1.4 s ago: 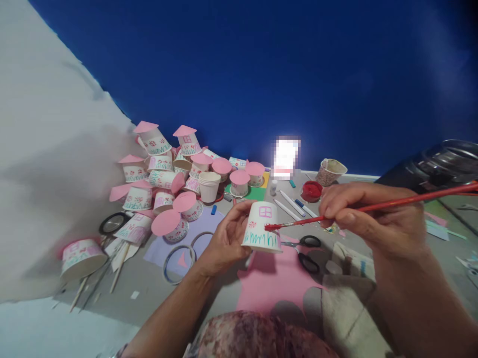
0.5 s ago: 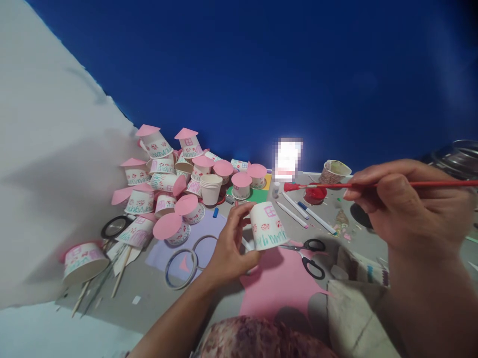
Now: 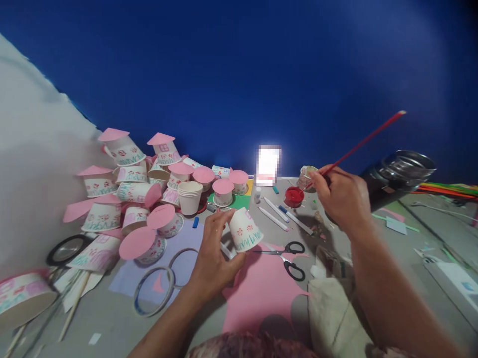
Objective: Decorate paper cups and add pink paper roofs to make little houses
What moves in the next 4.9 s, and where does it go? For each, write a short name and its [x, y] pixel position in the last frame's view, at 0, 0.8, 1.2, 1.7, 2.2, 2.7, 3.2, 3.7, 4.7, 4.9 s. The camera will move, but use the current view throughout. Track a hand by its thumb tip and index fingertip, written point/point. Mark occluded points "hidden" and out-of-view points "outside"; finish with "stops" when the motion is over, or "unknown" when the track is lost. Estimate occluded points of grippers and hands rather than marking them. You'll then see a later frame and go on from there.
decorated white paper cup: [244, 230] [241, 228] [244, 225] [243, 223] [245, 228] [268, 234] [258, 239] [255, 239] [247, 232] [246, 232]
long red paintbrush: [353, 151] [290, 160] [290, 160] [291, 156] [301, 156] [301, 156] [301, 156] [301, 156] [308, 159] [337, 179]
left hand: [239, 245]/[236, 213] [239, 237]/[227, 208] [242, 236]/[232, 208] [241, 238]/[232, 209] [243, 244]/[237, 210] [270, 270]/[247, 203] [260, 260]/[256, 218] [242, 258]/[249, 220] [241, 243]/[237, 215] [241, 245]/[236, 216]
right hand: [311, 172]/[312, 180] [306, 172]/[301, 175] [301, 161]/[298, 166] [287, 163]/[292, 158] [279, 199]/[280, 174] [276, 259]/[266, 211] [269, 262]/[259, 215] [271, 251]/[262, 209] [297, 161]/[300, 170] [313, 179]/[308, 190]

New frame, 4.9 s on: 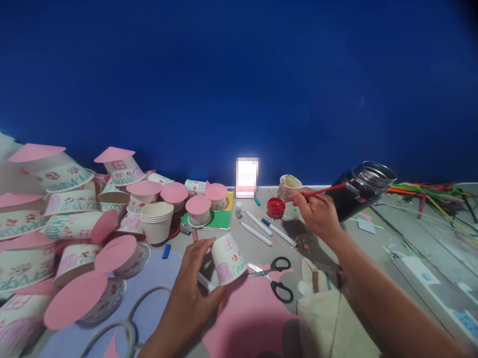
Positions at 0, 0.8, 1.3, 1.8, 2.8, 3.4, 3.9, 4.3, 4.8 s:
decorated white paper cup: [228, 259] [215, 263] [219, 268] [218, 272] [221, 279] [223, 282] [223, 283] [228, 270] [219, 261]
long red paintbrush: [317, 193] [289, 245] [290, 246] [292, 251] [298, 252] [305, 248] [310, 244] [340, 206] [300, 171]
left hand: [224, 275]/[215, 241] [212, 284]/[204, 242] [216, 296]/[211, 246] [218, 304]/[211, 248] [220, 313]/[215, 251] [222, 319]/[216, 254] [220, 323]/[216, 254] [224, 302]/[214, 249] [218, 282]/[205, 239]
right hand: [294, 192]/[290, 202] [293, 229]/[294, 233] [291, 235]/[290, 239] [290, 242]/[288, 247] [298, 239]/[291, 248] [296, 238]/[293, 244] [307, 233]/[305, 241] [341, 193]/[333, 204] [286, 178]/[287, 189]

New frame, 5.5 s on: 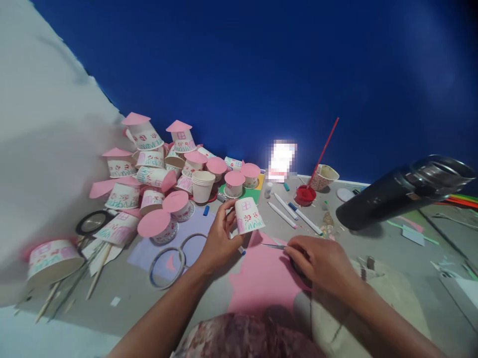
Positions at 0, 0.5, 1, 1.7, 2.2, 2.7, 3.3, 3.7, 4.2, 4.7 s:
decorated white paper cup: [249, 216] [248, 214] [244, 210] [247, 221] [243, 223] [246, 221] [251, 218] [250, 218] [250, 220] [244, 216]
white marker with pink end: [282, 215] [282, 215] [282, 215] [282, 215] [282, 215] [282, 215] [282, 215] [282, 215] [282, 214] [298, 207]
left hand: [249, 235]/[238, 203] [237, 225]/[242, 204] [243, 223]/[235, 201] [241, 239]/[247, 208] [231, 221]/[251, 220] unknown
right hand: [287, 245]/[289, 253] [295, 234]/[294, 240] [311, 220]/[308, 226] [313, 221]/[312, 225] [315, 222]/[312, 226] [317, 221]/[314, 219] [297, 225]/[297, 228] [286, 220]/[290, 224] [286, 220]/[290, 224] [312, 214]/[292, 206]

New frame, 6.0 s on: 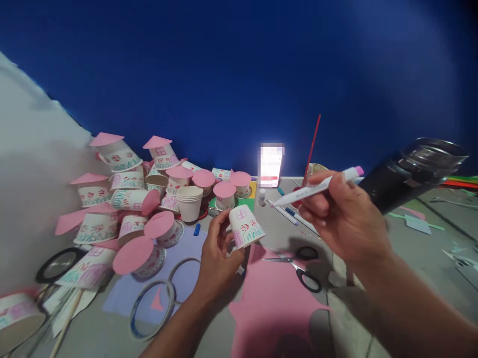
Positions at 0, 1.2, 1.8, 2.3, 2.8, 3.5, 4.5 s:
decorated white paper cup: [246, 227] [251, 241] [251, 242] [251, 232] [235, 222] [248, 235] [245, 237]
white marker with pink end: [317, 188] [295, 240] [292, 240] [311, 215] [284, 241] stops
white marker with teal end: [305, 219] [305, 219] [305, 219] [305, 219] [305, 219] [308, 224] [322, 269]
left hand: [248, 244]/[232, 211] [243, 265]/[244, 221] [244, 267]/[246, 224] [242, 258]/[238, 218] [236, 240]/[223, 210] [257, 247]/[254, 226] [217, 274]/[223, 258]
right hand: [331, 173]/[311, 182] [284, 240]/[279, 244] [280, 240]/[276, 245] [292, 217]/[288, 219] [300, 252]/[296, 244] [311, 226]/[314, 229] [334, 277]/[315, 257]

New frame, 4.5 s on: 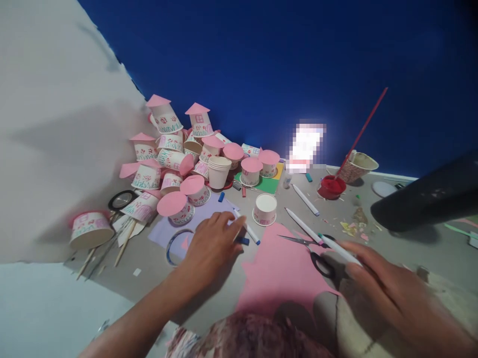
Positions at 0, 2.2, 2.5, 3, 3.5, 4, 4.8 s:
decorated white paper cup: [265, 210] [265, 208] [270, 209] [264, 215] [264, 218] stops
white marker with teal end: [343, 253] [326, 183] [317, 181] [317, 207] [313, 219] [310, 218] [317, 216]
left hand: [236, 234]/[243, 223] [260, 216]/[255, 188] [261, 223]/[261, 192] [262, 231]/[265, 196] [262, 237]/[268, 200] stops
right hand: [353, 266]/[335, 243] [333, 168]/[327, 180] [325, 161]/[324, 174] [305, 207]/[303, 212] [295, 218]/[293, 224] [295, 217]/[293, 226] [299, 215]/[297, 221]

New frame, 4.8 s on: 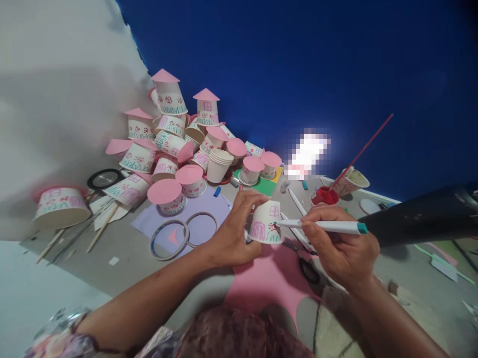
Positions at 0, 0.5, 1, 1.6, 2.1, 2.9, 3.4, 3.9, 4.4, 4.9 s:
white marker with teal end: [323, 226] [325, 226] [330, 224] [331, 227] [330, 227] [329, 232] [331, 232] [323, 231] [342, 222] [339, 226]
right hand: [303, 222]/[300, 228] [305, 222]/[304, 228] [307, 220]/[308, 227] [308, 225]/[308, 230] [307, 224]/[309, 231] [305, 229]/[307, 236] [305, 228]/[306, 233] [302, 229]/[303, 236] [320, 217]/[319, 225] [314, 222]/[315, 230]

